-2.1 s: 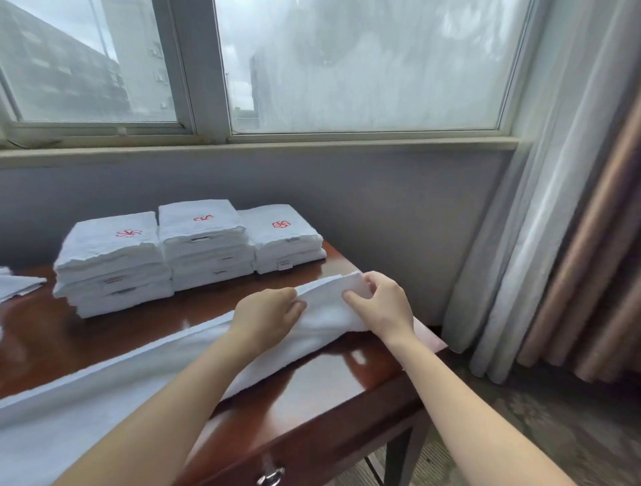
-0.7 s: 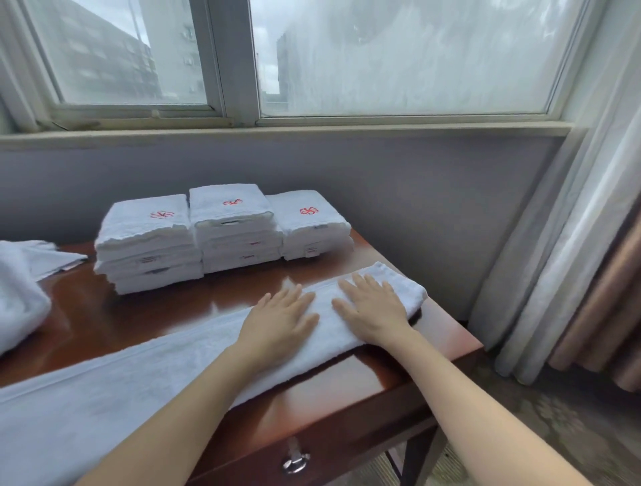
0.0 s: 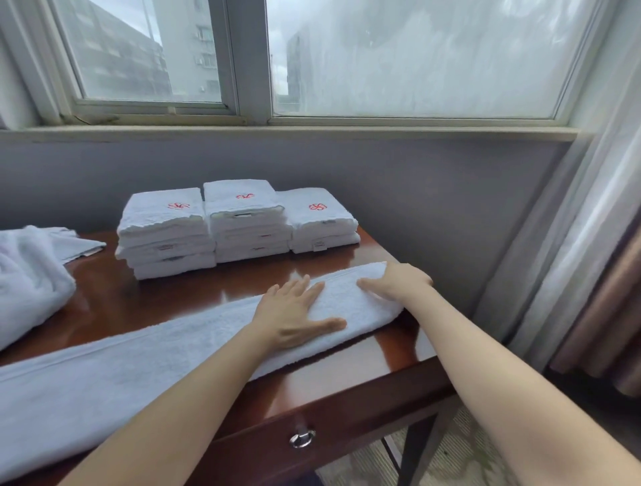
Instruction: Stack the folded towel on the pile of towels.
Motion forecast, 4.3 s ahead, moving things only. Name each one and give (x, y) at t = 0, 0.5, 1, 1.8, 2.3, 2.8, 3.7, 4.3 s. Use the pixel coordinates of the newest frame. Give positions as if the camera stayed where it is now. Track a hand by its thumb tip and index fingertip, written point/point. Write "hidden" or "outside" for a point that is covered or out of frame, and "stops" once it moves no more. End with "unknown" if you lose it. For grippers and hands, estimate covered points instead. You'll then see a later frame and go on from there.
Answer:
white towel with red flower logo: (180, 351) (134, 374) (137, 396) (98, 389) (203, 333) (258, 315) (252, 314) (282, 298)
left hand: (343, 322)/(322, 280) (280, 243)/(296, 235) (163, 275)/(197, 288) (210, 329)/(210, 303) (291, 295)/(285, 274) (256, 299)/(247, 278) (93, 336)/(58, 341) (148, 250)/(128, 230)
right hand: (363, 280)/(386, 275) (309, 251)/(309, 231) (182, 305)/(200, 280) (230, 317)/(235, 291) (302, 286)/(302, 268) (313, 276)/(317, 269) (144, 338)/(149, 314) (151, 254)/(144, 258)

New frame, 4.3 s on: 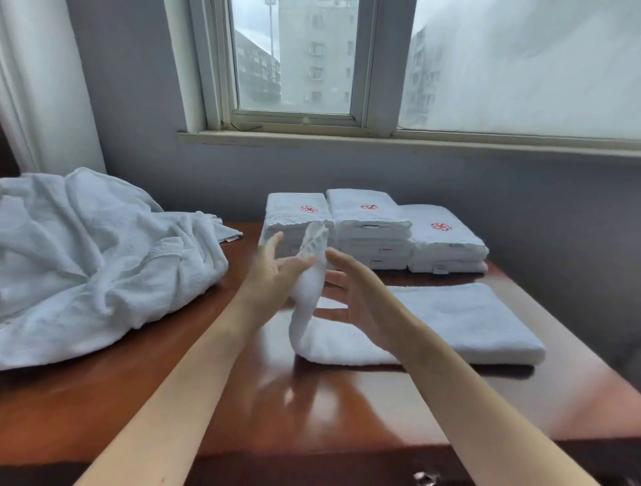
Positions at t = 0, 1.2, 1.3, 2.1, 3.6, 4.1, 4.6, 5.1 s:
white towel with red flower logo: (431, 323) (461, 323) (457, 322) (455, 337) (394, 340) (435, 276) (463, 188) (440, 217)
left hand: (310, 251)/(288, 229) (478, 318)/(445, 281) (482, 321)/(444, 282) (462, 331)/(451, 293) (355, 355)/(362, 302) (383, 303)/(401, 234) (430, 200)/(437, 155) (415, 215)/(425, 199)
right hand: (322, 257)/(304, 257) (514, 283)/(492, 257) (490, 286)/(469, 273) (485, 306)/(479, 297) (452, 366)/(432, 309) (495, 318)/(480, 246) (508, 206)/(498, 164) (472, 223)/(459, 204)

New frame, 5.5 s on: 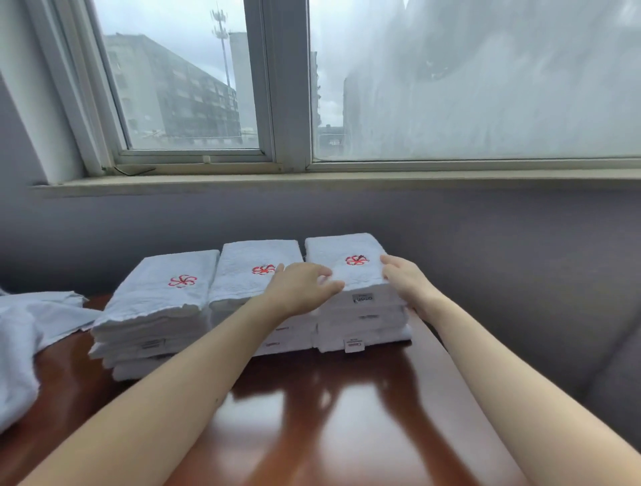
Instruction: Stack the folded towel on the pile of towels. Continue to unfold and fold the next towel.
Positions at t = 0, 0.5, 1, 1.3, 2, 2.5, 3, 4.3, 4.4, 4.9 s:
white towel with red flower logo: (16, 371) (16, 371) (16, 371) (0, 396) (78, 436) (193, 427) (248, 376) (263, 467) (269, 463) (284, 464)
left hand: (340, 281)/(331, 287) (231, 380)/(228, 329) outside outside outside outside (73, 398)/(85, 417) (269, 467)/outside (277, 456)/(250, 467) outside/(308, 400)
right hand: (387, 273)/(374, 258) (263, 360)/(250, 317) outside outside outside outside (353, 417)/(342, 390) (351, 450)/(331, 436) (361, 442)/(355, 428) (402, 434)/(396, 415)

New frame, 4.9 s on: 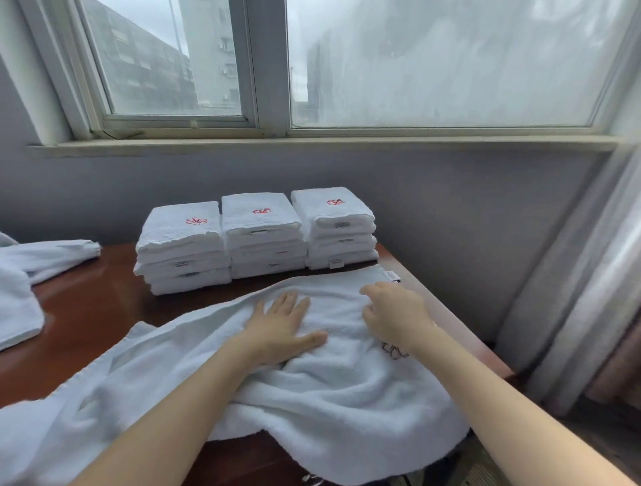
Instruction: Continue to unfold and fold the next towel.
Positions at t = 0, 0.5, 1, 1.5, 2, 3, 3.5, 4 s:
white towel with red flower logo: (280, 376) (273, 375) (279, 367) (271, 371) (253, 377) (239, 343) (270, 354) (266, 372)
left hand: (325, 333)/(306, 296) (316, 313)/(316, 296) (146, 318)/(158, 315) (64, 396)/(74, 415) (46, 389)/(24, 416) (73, 292)/(81, 279) (135, 335)/(143, 334) (116, 421)/(118, 403)
right hand: (372, 301)/(368, 295) (355, 305)/(355, 283) (182, 371)/(168, 324) (102, 428)/(103, 413) (105, 367)/(119, 351) (181, 277)/(180, 278) (191, 354)/(189, 360) (143, 408)/(159, 408)

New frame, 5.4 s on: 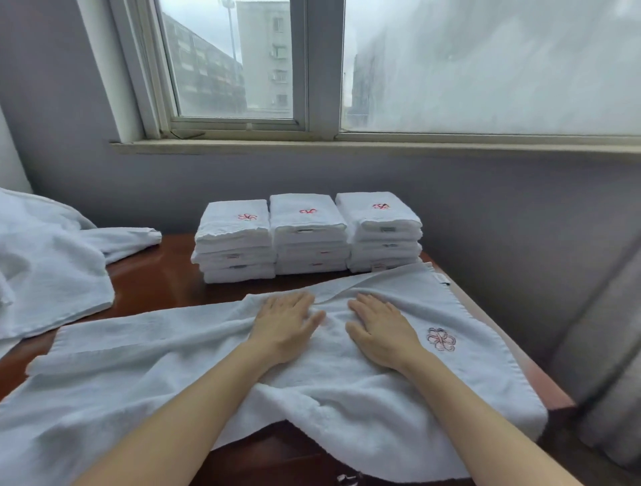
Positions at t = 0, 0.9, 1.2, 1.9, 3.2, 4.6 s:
white towel with red flower logo: (290, 376) (308, 365) (302, 379) (302, 375) (330, 357) (278, 374)
left hand: (320, 309)/(315, 295) (323, 268)/(320, 271) (331, 289)/(317, 303) (373, 337)/(379, 313) (423, 317)/(430, 298) (95, 354)/(108, 351)
right hand: (348, 319)/(348, 295) (399, 263)/(394, 267) (422, 282)/(416, 284) (393, 336)/(392, 311) (461, 313)/(464, 289) (172, 334)/(171, 337)

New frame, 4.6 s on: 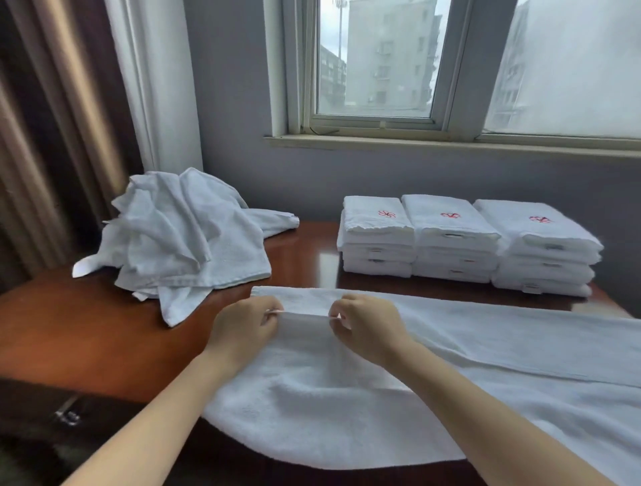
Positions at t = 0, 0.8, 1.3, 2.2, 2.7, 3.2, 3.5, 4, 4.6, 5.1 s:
white towel with red flower logo: (431, 376) (420, 377) (416, 381) (458, 407) (444, 363) (408, 340) (394, 345) (395, 353) (367, 357) (405, 360)
left hand: (271, 315)/(280, 315) (316, 312)/(312, 287) (288, 307)/(287, 290) (239, 439)/(252, 430) (231, 305)/(243, 314) (295, 305)/(303, 290) (295, 318)/(293, 295) (274, 321)/(273, 297) (470, 387)/(486, 384) (522, 400)/(515, 384)
right hand: (334, 313)/(330, 315) (337, 320)/(340, 294) (343, 326)/(342, 303) (333, 456)/(316, 448) (358, 302)/(352, 310) (342, 302)/(340, 307) (329, 305)/(327, 310) (330, 318)/(317, 304) (506, 403)/(512, 397) (566, 429)/(551, 407)

